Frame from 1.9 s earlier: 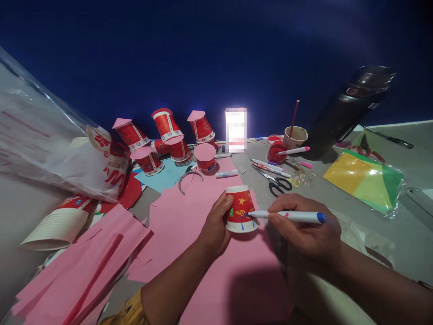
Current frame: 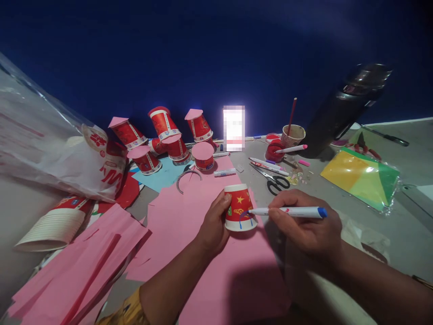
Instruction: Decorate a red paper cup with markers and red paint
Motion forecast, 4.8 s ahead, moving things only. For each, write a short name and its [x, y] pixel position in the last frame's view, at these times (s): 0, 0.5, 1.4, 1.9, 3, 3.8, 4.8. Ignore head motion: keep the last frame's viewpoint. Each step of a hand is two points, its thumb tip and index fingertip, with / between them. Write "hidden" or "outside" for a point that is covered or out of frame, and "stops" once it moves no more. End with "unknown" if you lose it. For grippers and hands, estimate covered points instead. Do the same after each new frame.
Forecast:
white marker with blue end: [288, 212] [287, 211] [287, 210] [288, 212] [285, 212] [285, 214] [294, 201]
right hand: [271, 205]/[271, 214] [272, 204]/[272, 213] [273, 205]/[273, 215] [273, 206]/[274, 218] [271, 206]/[270, 215] [269, 209]/[269, 218] [275, 197]/[276, 203]

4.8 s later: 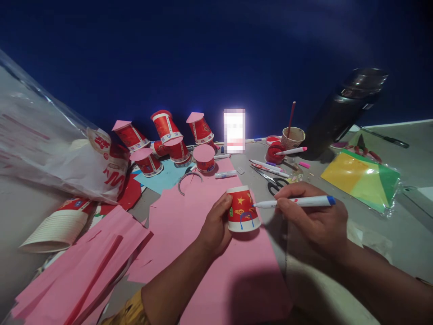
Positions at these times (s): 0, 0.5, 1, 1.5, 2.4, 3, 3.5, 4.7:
red paper cup with gold stars: [242, 209] [239, 208] [236, 206] [234, 205] [234, 205] [233, 202] [232, 195] [245, 198]
white marker with blue end: [294, 202] [287, 199] [287, 193] [284, 203] [283, 211] [280, 192] [276, 180] [287, 187]
left hand: [234, 192]/[244, 193] [230, 189]/[243, 193] [226, 187]/[241, 193] [225, 186]/[235, 190] [223, 187]/[235, 193] [221, 185]/[233, 189] [223, 188]/[231, 182] [248, 216]/[236, 178]
right hand: [276, 198]/[276, 204] [268, 197]/[272, 201] [270, 193]/[273, 192] [265, 203]/[268, 205] [264, 213]/[264, 218] [267, 192]/[270, 195] [275, 175]/[275, 183] [273, 186]/[274, 189]

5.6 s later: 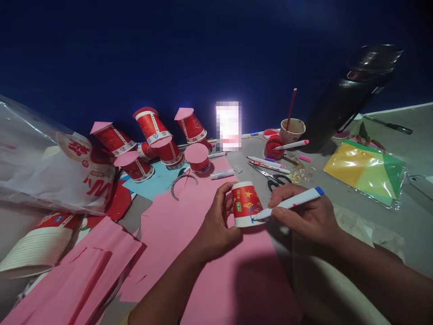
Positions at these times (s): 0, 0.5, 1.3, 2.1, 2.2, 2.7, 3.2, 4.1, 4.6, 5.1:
white marker with blue end: [289, 204] [287, 204] [289, 197] [291, 205] [290, 202] [290, 202] [291, 198] [294, 195] stops
left hand: [246, 233]/[240, 187] [245, 234]/[240, 187] [245, 236]/[240, 186] [248, 235]/[241, 186] [249, 234]/[241, 186] [251, 234]/[240, 186] [248, 232]/[239, 186] [246, 233]/[238, 184] [251, 230]/[237, 183] [254, 230]/[238, 184]
right hand: [270, 208]/[270, 211] [270, 208]/[271, 212] [271, 199]/[270, 204] [267, 207]/[274, 213] [269, 205]/[273, 210] [268, 203]/[273, 209] [271, 201]/[276, 207] [274, 198]/[279, 205] [272, 198]/[279, 206] [272, 195]/[279, 202]

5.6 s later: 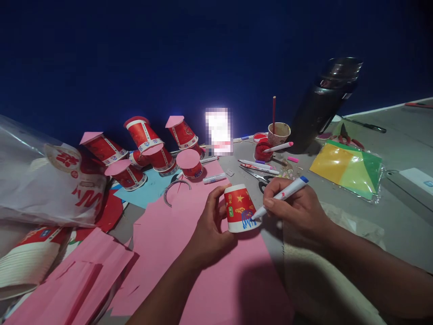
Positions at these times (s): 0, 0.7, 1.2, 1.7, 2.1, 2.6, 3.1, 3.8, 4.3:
right hand: [258, 198]/[266, 207] [262, 195]/[268, 202] [262, 198]/[269, 205] [263, 198]/[267, 205] [261, 203]/[267, 208] [264, 198]/[268, 205] [261, 210]/[267, 214] [260, 206]/[267, 211] [260, 205]/[267, 208]

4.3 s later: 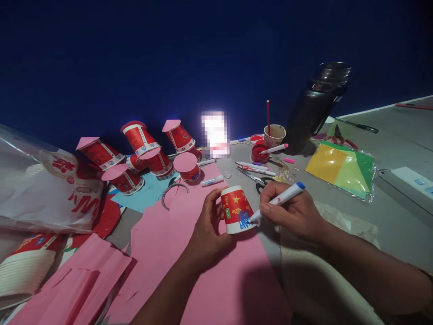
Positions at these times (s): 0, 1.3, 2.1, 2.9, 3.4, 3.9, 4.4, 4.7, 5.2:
red paper cup with gold stars: [237, 209] [237, 210] [233, 207] [235, 207] [220, 197] [217, 198] [220, 197] [221, 199] [222, 206]
white marker with blue end: [277, 202] [277, 200] [265, 189] [251, 192] [260, 187] [285, 183] [281, 196] [274, 189] [266, 211]
left hand: [242, 234]/[227, 191] [243, 233]/[226, 191] [242, 232]/[224, 189] [238, 231]/[223, 186] [230, 216]/[207, 187] [230, 213]/[204, 186] [234, 210]/[207, 185] [228, 221]/[210, 187] [230, 221]/[214, 188]
right hand: [256, 207]/[263, 211] [257, 204]/[264, 209] [247, 220]/[245, 177] [245, 237]/[236, 182] [251, 200]/[245, 177] [270, 190]/[265, 172] [264, 191]/[261, 198] [260, 189]/[261, 190] [251, 215]/[253, 218]

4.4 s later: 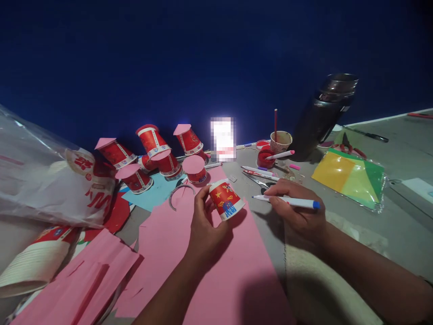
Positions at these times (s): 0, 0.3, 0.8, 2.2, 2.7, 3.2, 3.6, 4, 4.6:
red paper cup with gold stars: [226, 200] [227, 201] [227, 208] [244, 219] stops
white marker with blue end: [286, 200] [279, 193] [271, 214] [279, 201] stops
left hand: [239, 213]/[213, 187] [233, 223]/[216, 189] [235, 223]/[221, 190] [239, 243]/[236, 196] [240, 242]/[237, 196] [241, 241]/[238, 196] stops
right hand: [270, 195]/[267, 202] [266, 193]/[267, 194] [256, 217]/[258, 220] [263, 199]/[264, 205] stops

